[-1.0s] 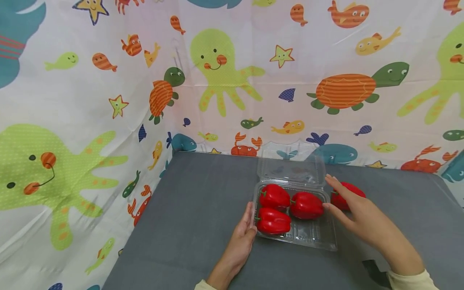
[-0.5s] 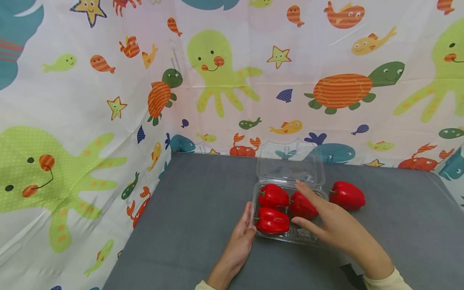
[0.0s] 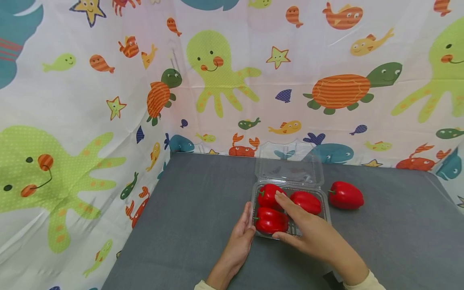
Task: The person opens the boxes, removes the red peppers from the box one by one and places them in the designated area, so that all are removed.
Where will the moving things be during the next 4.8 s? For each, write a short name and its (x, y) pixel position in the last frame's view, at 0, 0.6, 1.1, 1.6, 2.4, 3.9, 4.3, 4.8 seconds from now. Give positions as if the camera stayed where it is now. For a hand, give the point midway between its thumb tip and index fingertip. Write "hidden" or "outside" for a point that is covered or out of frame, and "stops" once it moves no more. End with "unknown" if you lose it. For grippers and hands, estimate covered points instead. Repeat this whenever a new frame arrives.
right hand: (276, 215) (269, 219) stops

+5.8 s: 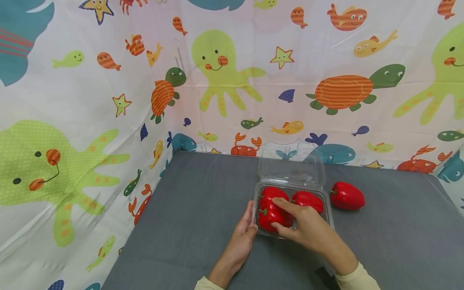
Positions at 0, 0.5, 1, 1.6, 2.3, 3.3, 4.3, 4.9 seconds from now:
red bell pepper: (276, 216) (278, 213) (288, 206) (311, 194) (329, 191) (366, 188) (384, 193) (389, 197)
right hand: (274, 213) (278, 211) (289, 205) (311, 195) (332, 190) (365, 187) (385, 191) (389, 194)

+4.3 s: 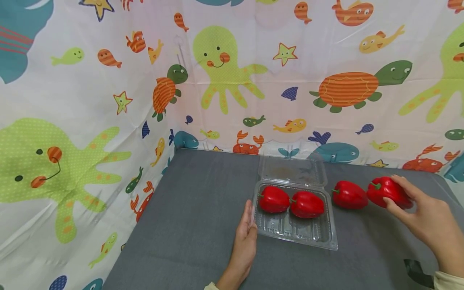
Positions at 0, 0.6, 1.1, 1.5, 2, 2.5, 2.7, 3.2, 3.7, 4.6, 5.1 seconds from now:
red bell pepper: (388, 193) (394, 197) (395, 200) (395, 201) (396, 203) (395, 203) (395, 203) (394, 204) (394, 204) (398, 206) (398, 206)
right hand: (389, 191) (394, 194) (395, 196) (394, 198) (393, 200) (392, 201) (391, 201) (391, 200) (391, 201) (356, 196) (321, 201)

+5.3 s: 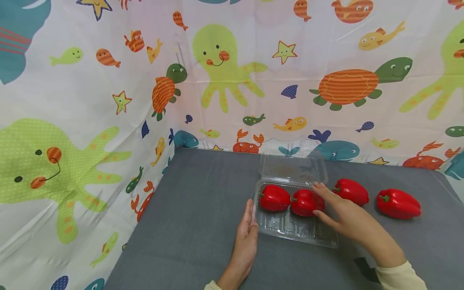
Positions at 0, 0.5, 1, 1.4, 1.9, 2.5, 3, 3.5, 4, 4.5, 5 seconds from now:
red bell pepper: (307, 203) (307, 203) (307, 203) (307, 203) (307, 204) (308, 204) (308, 203) (309, 201) (313, 200) (321, 199) (329, 199)
right hand: (314, 201) (305, 203) (304, 201) (303, 202) (303, 202) (304, 202) (306, 201) (306, 200) (310, 199) (320, 199) (329, 199)

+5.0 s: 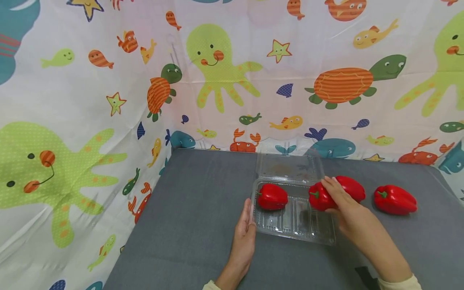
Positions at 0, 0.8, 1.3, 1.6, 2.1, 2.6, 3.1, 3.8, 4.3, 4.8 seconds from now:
red bell pepper: (326, 197) (341, 200) (347, 203) (350, 206) (350, 211) (351, 215) stops
right hand: (325, 197) (342, 200) (347, 205) (348, 206) (348, 211) (347, 214) (348, 215) (349, 213) (345, 209) (323, 199)

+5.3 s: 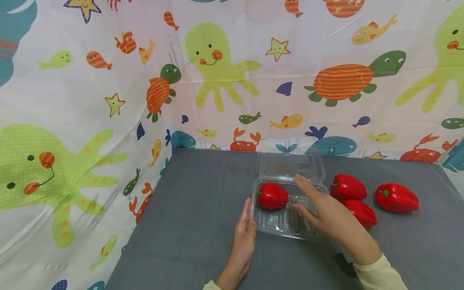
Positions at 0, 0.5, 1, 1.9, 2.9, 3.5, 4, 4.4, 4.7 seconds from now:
right hand: (295, 193) (282, 198) (273, 200) (269, 198) (268, 196) (269, 194) (273, 196) (274, 197) (277, 197)

